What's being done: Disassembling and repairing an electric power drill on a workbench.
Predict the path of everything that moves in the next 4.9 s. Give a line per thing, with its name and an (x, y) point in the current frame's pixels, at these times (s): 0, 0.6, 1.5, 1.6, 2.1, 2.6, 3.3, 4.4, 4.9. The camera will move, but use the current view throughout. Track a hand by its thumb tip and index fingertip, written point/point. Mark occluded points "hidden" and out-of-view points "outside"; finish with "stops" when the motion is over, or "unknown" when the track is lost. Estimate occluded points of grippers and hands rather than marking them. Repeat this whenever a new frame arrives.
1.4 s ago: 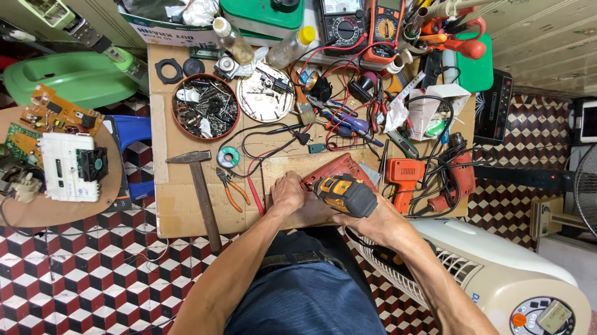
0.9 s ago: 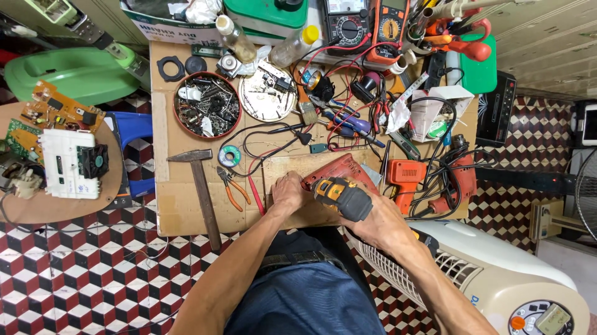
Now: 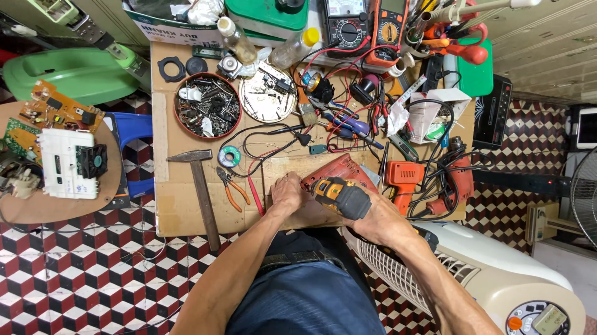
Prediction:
yellow and black cordless drill: (342, 197) (344, 197) (347, 195) (348, 195) (348, 192) (394, 216) (378, 211) (376, 238) (343, 286)
small screw: hidden hidden hidden hidden hidden hidden hidden (304, 164) (299, 197)
left hand: (296, 191)/(295, 183) (303, 191)/(297, 182) (309, 200)/(297, 185) (307, 198)/(296, 185) (314, 198)/(297, 185) (314, 199)/(296, 182) (269, 111)/(264, 111) (296, 161)/(298, 161) (293, 192)/(297, 192)
right hand: (337, 221)/(338, 185) (334, 220)/(343, 187) (335, 221)/(343, 193) (335, 220)/(342, 192) (339, 218)/(346, 188) (365, 228)/(372, 210) (356, 223)/(360, 218) (351, 249)/(355, 234) (333, 290)/(346, 249)

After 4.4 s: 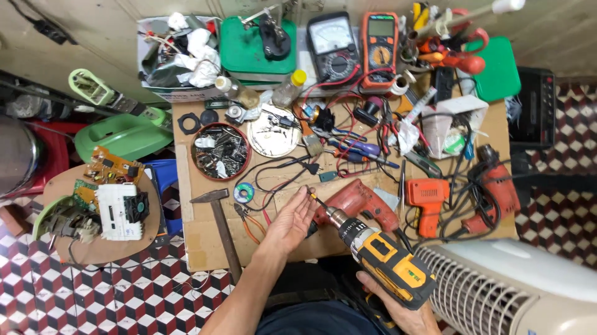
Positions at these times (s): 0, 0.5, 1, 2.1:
yellow and black cordless drill: (389, 263) (359, 317) (357, 316) (380, 318)
small screw: (310, 193) (309, 225) (313, 228) (349, 229)
left hand: (301, 191)/(304, 190) (302, 221)/(307, 221) (307, 226)/(313, 227) (344, 228)/(349, 229)
right hand: (362, 277)/(367, 261) (348, 321)/(360, 277) (358, 317)/(363, 283) (380, 319)/(391, 287)

